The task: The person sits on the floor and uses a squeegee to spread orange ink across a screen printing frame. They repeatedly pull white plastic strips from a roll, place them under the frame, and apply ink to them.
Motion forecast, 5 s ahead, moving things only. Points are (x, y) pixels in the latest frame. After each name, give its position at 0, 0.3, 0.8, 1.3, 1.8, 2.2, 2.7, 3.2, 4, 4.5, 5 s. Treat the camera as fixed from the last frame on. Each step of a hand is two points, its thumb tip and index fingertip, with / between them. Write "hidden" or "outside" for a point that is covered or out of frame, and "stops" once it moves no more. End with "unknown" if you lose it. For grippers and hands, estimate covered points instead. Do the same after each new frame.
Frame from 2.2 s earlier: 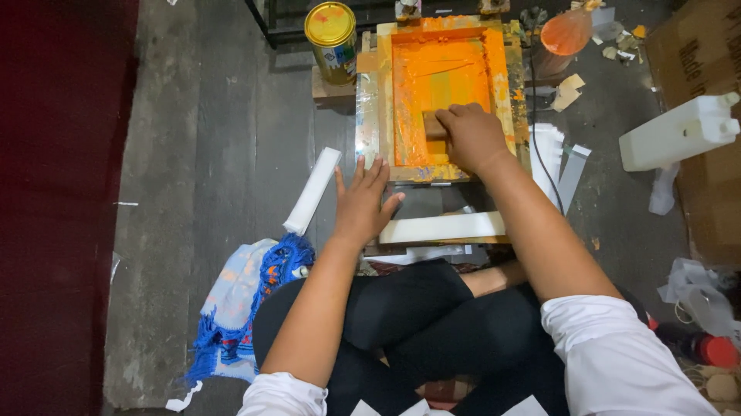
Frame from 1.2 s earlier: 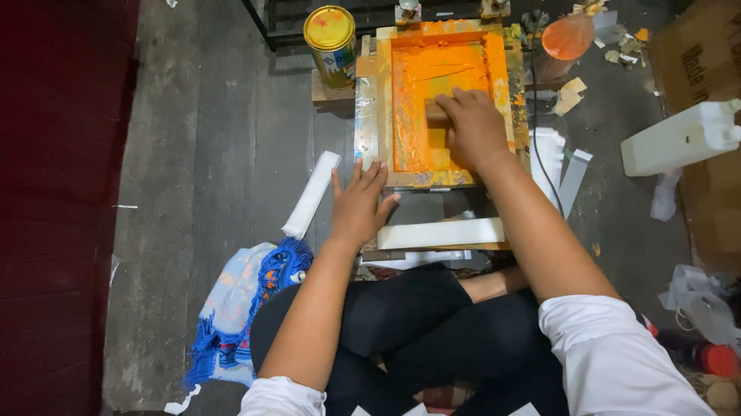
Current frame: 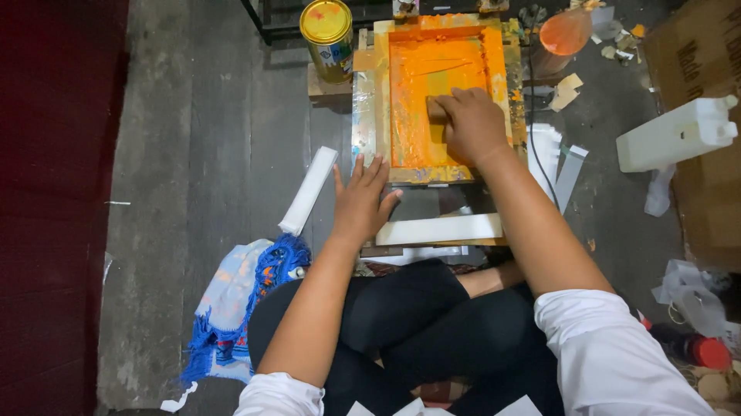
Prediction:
wooden squeegee: (449, 109) (445, 125) (508, 164) (502, 152) (491, 151) (493, 145) (500, 112) (501, 110) (482, 134) (491, 146) (491, 146)
wooden screen printing frame with orange ink: (442, 102) (442, 102) (442, 102) (442, 102) (444, 98) (444, 91) (440, 77) (442, 74) (431, 84) (437, 89) (437, 89)
translucent white plastic strip: hidden hidden hidden hidden hidden hidden (439, 160) (430, 154) (403, 194) (426, 209) (431, 225)
left hand: (400, 193)/(387, 164) (408, 200)/(394, 167) (400, 199)/(388, 175) (392, 196)/(387, 182) (398, 200)/(394, 186) (398, 201)/(394, 190) (431, 201)/(433, 175) (419, 185)/(421, 170) (349, 208)/(353, 191) (370, 216)/(373, 207) (377, 220)/(381, 207)
right hand: (450, 124)/(440, 104) (449, 139)/(436, 118) (520, 184)/(507, 154) (497, 170)/(489, 141) (480, 173)/(492, 130) (484, 168)/(493, 131) (479, 138)/(537, 94) (479, 139)/(538, 94) (475, 157)/(506, 122) (506, 183)/(518, 132) (476, 221)/(478, 203)

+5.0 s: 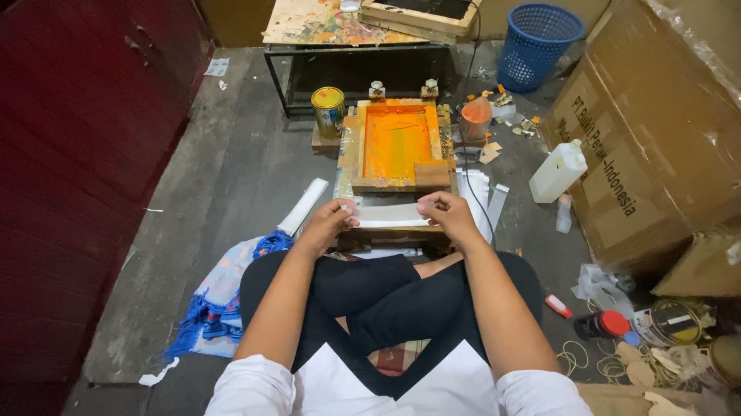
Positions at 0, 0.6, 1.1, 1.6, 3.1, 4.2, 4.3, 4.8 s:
translucent white plastic strip: (388, 213) (396, 199) (417, 213) (413, 203) (372, 195) (390, 186) stops
left hand: (350, 210)/(354, 204) (348, 206)/(354, 198) (370, 217)/(371, 209) (367, 209)/(368, 202) (356, 196)/(356, 187) (340, 201)/(344, 190) (337, 201)/(345, 188) (346, 201)/(343, 192)
right hand: (419, 209)/(421, 201) (434, 191)/(428, 189) (383, 213)/(380, 212) (398, 200)/(392, 194) (414, 190)/(410, 183) (436, 190)/(427, 182) (439, 190)/(429, 181) (424, 184)/(440, 172)

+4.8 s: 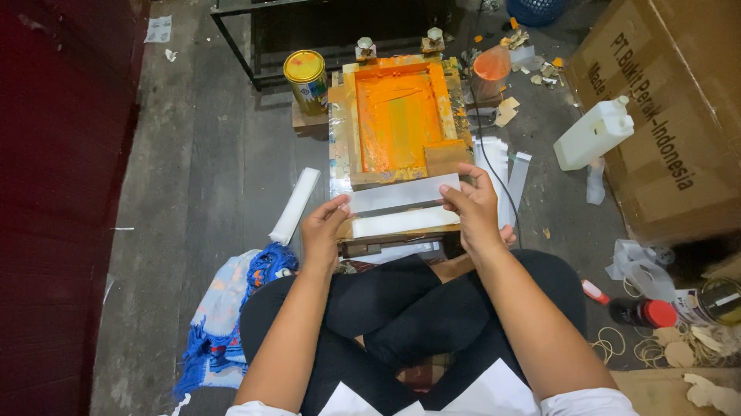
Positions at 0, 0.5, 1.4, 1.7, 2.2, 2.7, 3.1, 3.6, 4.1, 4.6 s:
translucent white plastic strip: (404, 193) (422, 203) (446, 210) (427, 212) (393, 211) (373, 208) (374, 206) (364, 226) (385, 216) (366, 189)
left hand: (347, 210)/(341, 197) (362, 214)/(358, 200) (385, 231)/(384, 217) (374, 220)/(369, 211) (345, 215)/(340, 206) (330, 204)/(314, 198) (354, 206)/(355, 189) (381, 225)/(383, 210) (369, 219)/(368, 204) (322, 196)/(313, 184)
right hand: (441, 187)/(458, 167) (425, 200)/(420, 180) (410, 215)/(402, 206) (418, 209)/(410, 199) (422, 205)/(413, 195) (421, 204)/(413, 194) (421, 207)/(414, 193) (412, 225)/(404, 213) (433, 203)/(429, 195) (416, 189)/(413, 169)

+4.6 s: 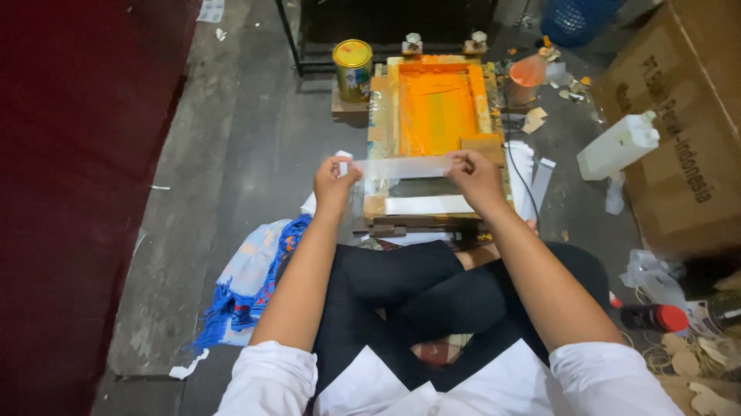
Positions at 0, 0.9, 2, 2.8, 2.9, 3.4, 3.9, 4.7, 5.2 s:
translucent white plastic strip: (404, 168) (325, 168) (331, 172) stops
translucent white plastic strip: hidden hidden hidden hidden hidden (433, 197) (433, 197) (431, 200) (440, 145)
left hand: (359, 173)/(351, 162) (314, 201)/(310, 196) (329, 200)/(305, 181) (352, 178)/(335, 142) (377, 181)/(360, 143) (405, 212)/(400, 178) (403, 203)/(401, 185) (398, 207)/(398, 200) (391, 148)/(387, 143)
right hand: (450, 174)/(449, 155) (340, 140)/(335, 138) (341, 158)/(330, 136) (429, 176)/(416, 143) (454, 180)/(446, 149) (462, 206)/(453, 174) (467, 205)/(459, 190) (462, 208)/(468, 202) (483, 150)/(482, 142)

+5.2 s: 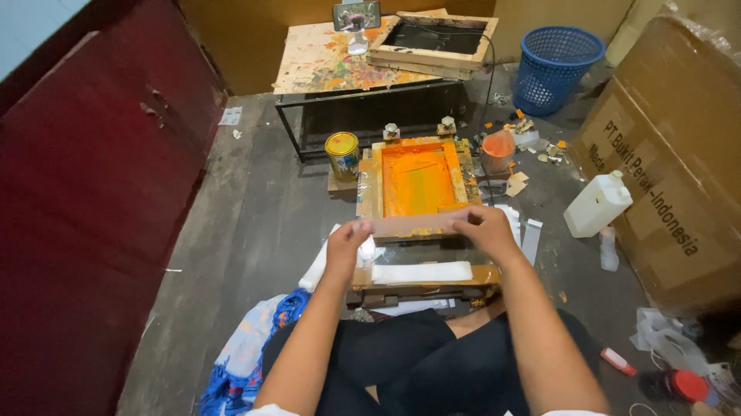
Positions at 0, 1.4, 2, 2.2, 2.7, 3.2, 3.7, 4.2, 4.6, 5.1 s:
translucent white plastic strip: (415, 223) (427, 233) (391, 230) (386, 230) (373, 231) (363, 248) (390, 234) (402, 229) (404, 226) (406, 223)
left hand: (369, 228)/(367, 222) (378, 242)/(385, 244) (348, 232)/(354, 231) (343, 230)/(351, 231) (364, 230)/(371, 223) (386, 242)/(390, 234) (367, 235)/(366, 226) (361, 236)/(358, 229) stops
right hand: (455, 226)/(454, 218) (403, 232)/(407, 237) (424, 224)/(422, 218) (425, 224)/(420, 218) (418, 233)/(416, 225) (407, 247)/(406, 239) (434, 229)/(433, 222) (446, 223)/(445, 216) stops

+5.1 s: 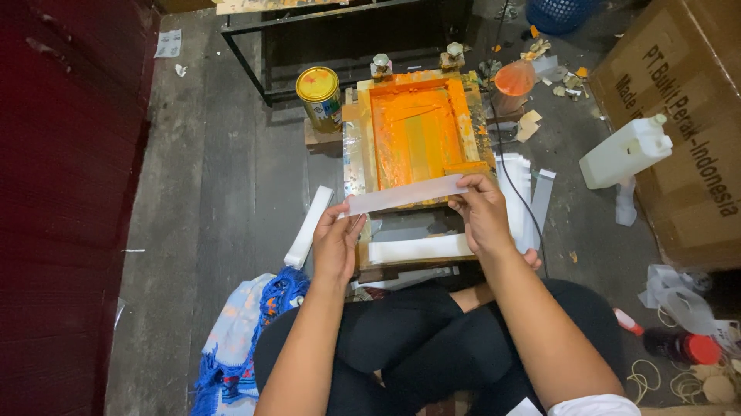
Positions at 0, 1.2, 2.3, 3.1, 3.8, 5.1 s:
wooden squeegee: (468, 170) (468, 170) (468, 170) (463, 179) (492, 110) (486, 107)
wooden screen printing frame with orange ink: (418, 139) (418, 139) (418, 139) (417, 139) (421, 106) (419, 107)
translucent white plastic strip: (408, 194) (414, 199) (429, 215) (411, 246) (410, 192) (419, 180)
left hand: (348, 213)/(347, 205) (364, 216)/(355, 205) (412, 271)/(415, 242) (395, 284)/(402, 253) (414, 223)/(401, 204) (445, 236)/(427, 206)
right hand: (457, 187)/(458, 184) (456, 189)/(468, 175) (447, 158)/(453, 134) (453, 205)/(444, 166) (456, 145)/(467, 115) (456, 149)/(465, 118)

